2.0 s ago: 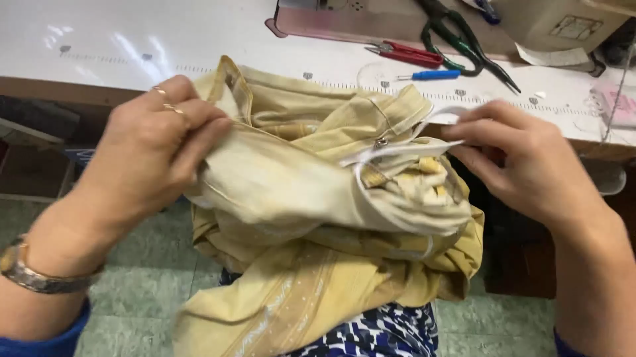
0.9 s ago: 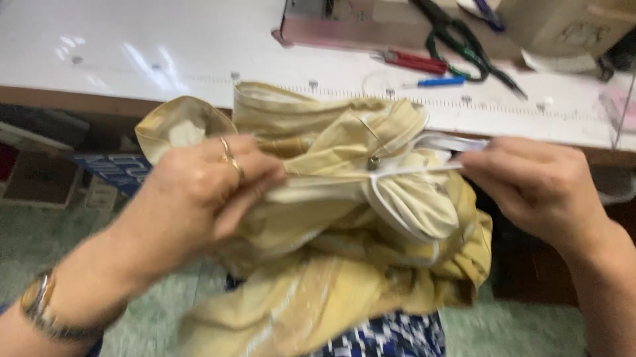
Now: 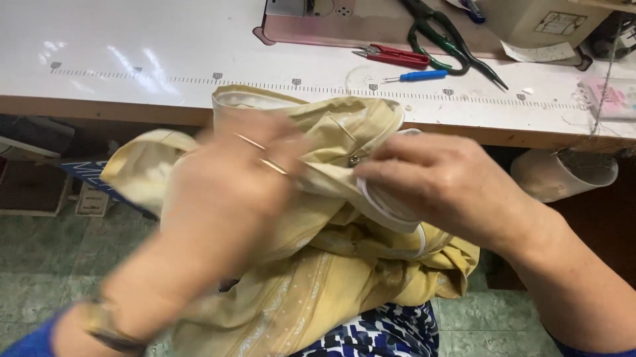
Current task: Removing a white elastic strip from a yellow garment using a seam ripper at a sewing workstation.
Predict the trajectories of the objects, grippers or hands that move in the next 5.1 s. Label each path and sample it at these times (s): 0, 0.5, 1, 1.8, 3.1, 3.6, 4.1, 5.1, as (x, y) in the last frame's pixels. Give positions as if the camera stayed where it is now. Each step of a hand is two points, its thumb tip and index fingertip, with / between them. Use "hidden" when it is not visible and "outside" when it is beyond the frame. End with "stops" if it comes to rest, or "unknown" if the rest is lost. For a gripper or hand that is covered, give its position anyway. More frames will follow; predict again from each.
yellow garment: (313, 223) (308, 211) (326, 207) (339, 220) (307, 218) (315, 226) (319, 219) (315, 215)
white elastic strip: (370, 193) (385, 193) (441, 127) (358, 156) (416, 181) (414, 172) (406, 169) (375, 163)
left hand: (296, 168)/(311, 137) (359, 194)/(355, 202) (264, 153)/(261, 148) (279, 205)/(282, 185) (403, 252)/(380, 270) (389, 270)/(359, 277) (355, 234)/(386, 220) (355, 221)/(332, 252)
right hand: (375, 194)/(359, 173) (397, 179)/(378, 171) (497, 98)/(492, 95) (397, 163)/(365, 150) (409, 194)/(402, 192) (443, 132)/(407, 113) (422, 191)/(407, 176) (372, 156)/(415, 176)

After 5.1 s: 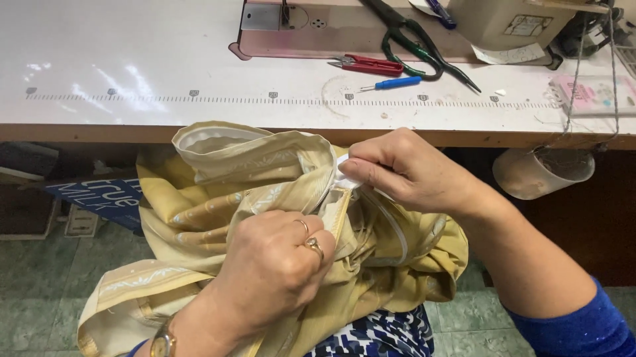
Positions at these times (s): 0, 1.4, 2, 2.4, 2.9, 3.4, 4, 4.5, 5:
yellow garment: (288, 228) (284, 237) (276, 248) (277, 245) stops
white elastic strip: (346, 174) (321, 173) (310, 177) (326, 182) (328, 164) (324, 164) (324, 165) (324, 167) (323, 171)
blue seam ripper: (394, 83) hidden (355, 172) (372, 148) hidden hidden (326, 189) hidden hidden
left hand: (329, 232)/(307, 264) (332, 207)/(314, 180) (272, 209)/(294, 189) (305, 192)/(292, 182) (298, 182)/(309, 186) (300, 178)/(305, 195) (300, 179)/(306, 200) (301, 184)/(309, 199) (303, 187)/(309, 201)
right hand: (342, 167)/(385, 184) (328, 172)/(334, 170) (313, 171)/(332, 191) (371, 155)/(336, 149) (336, 191)/(311, 168) (337, 198)/(310, 172) (333, 198)/(307, 175) (332, 195)/(304, 181) (328, 204)/(305, 185)

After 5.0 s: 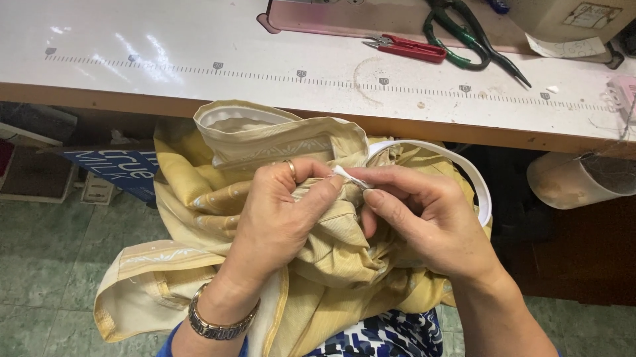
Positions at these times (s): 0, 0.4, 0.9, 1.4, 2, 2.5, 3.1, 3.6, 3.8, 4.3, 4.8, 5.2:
yellow garment: (308, 233) (309, 234) (311, 238) (319, 242) (318, 241) (317, 232) stops
white elastic strip: (366, 161) (366, 160) (366, 176) (381, 171) (376, 170) (385, 158) (387, 193) (390, 167) (388, 166) (393, 168) (386, 170) (388, 171)
blue seam ripper: hidden hidden (433, 188) (433, 190) (439, 195) (434, 175) (416, 163) (407, 178) (403, 184) (394, 198) hidden hidden
left hand: (341, 175)/(345, 192) (344, 177)/(347, 191) (348, 192)/(350, 197) (379, 207)/(368, 200) (384, 206)/(342, 181) (380, 185)/(370, 165) (378, 203)/(376, 196) (371, 181)/(367, 200) (371, 181)/(365, 199) (370, 183)/(365, 200) (364, 187)/(363, 203) (365, 191)/(366, 200)
right hand: (368, 198)/(343, 173) (368, 200)/(343, 173) (385, 195)/(374, 177) (388, 189)/(394, 203) (394, 189)/(385, 182) (392, 171)/(393, 176) (386, 166)/(390, 180) (413, 197)/(392, 178) (406, 206)/(383, 184) (391, 206)/(377, 188) (395, 203)/(371, 189) (393, 204)/(371, 191)

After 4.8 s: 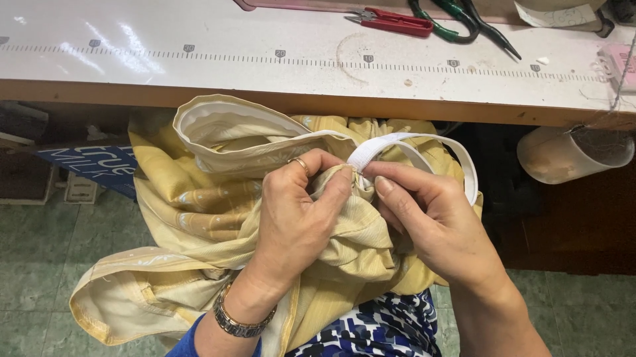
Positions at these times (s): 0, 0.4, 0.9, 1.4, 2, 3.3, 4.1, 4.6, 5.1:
yellow garment: (293, 220) (294, 221) (295, 222) (297, 224) (294, 221) (311, 224) (315, 221) (310, 218) (306, 217)
white elastic strip: (370, 151) (371, 152) (372, 153) (377, 155) (379, 172) (391, 202) (398, 198) (384, 194) (381, 197)
blue seam ripper: hidden hidden hidden hidden (486, 215) (435, 240) (442, 244) (445, 249) (432, 252)
left hand: (347, 170)/(347, 187) (347, 174)/(349, 184) (348, 178)/(348, 187) (345, 177)/(344, 185) (366, 194)/(361, 199) (378, 214)/(383, 205) (383, 204)/(383, 200) (369, 200)/(366, 192) (367, 202)/(365, 193)
right hand: (380, 185)/(355, 172) (378, 187)/(355, 173) (375, 187)/(355, 178) (383, 190)/(368, 187) (423, 201)/(426, 189) (392, 227)/(399, 230) (414, 228)/(402, 190) (415, 229)/(397, 198) (397, 235)/(389, 189)

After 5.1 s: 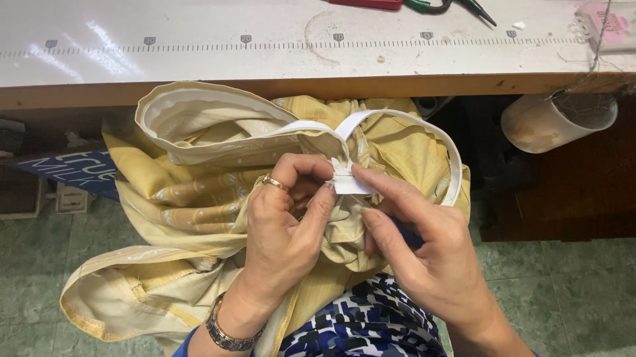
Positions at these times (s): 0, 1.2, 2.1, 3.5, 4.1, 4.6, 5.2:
white elastic strip: (348, 178) (346, 180) (340, 180) (334, 178) (334, 180) (335, 181) (340, 184)
blue seam ripper: (401, 230) (392, 224) (388, 227) (376, 221) (374, 220) (367, 217) (370, 223)
left hand: (334, 185)/(332, 176) (331, 186)/(326, 178) (328, 185)/(321, 178) (329, 188)/(319, 181) (331, 190)/(324, 183) (330, 190)/(322, 182) (333, 194)/(329, 185)
right hand: (367, 216)/(356, 170) (365, 206)/(346, 171) (355, 205)/(343, 170) (352, 198)/(345, 169) (347, 195)/(342, 172) (342, 205)/(343, 170) (360, 191)/(336, 179)

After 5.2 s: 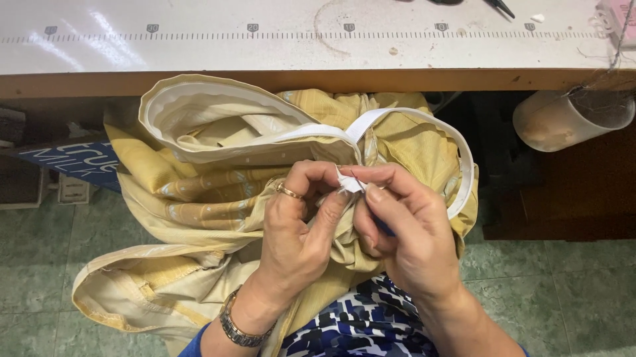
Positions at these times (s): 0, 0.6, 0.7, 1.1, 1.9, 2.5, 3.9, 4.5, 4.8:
blue seam ripper: (382, 222) (399, 230) (401, 232) (399, 233) (397, 232) (385, 227) (352, 178) (401, 229) (401, 234)
right hand: (372, 189)/(346, 176) (369, 206)/(350, 169) (369, 207)/(352, 171) (365, 207)/(350, 173) (363, 207)/(350, 174) (360, 205)/(349, 175) (360, 190)/(348, 181) (370, 205)/(351, 176) (367, 209)/(350, 177)

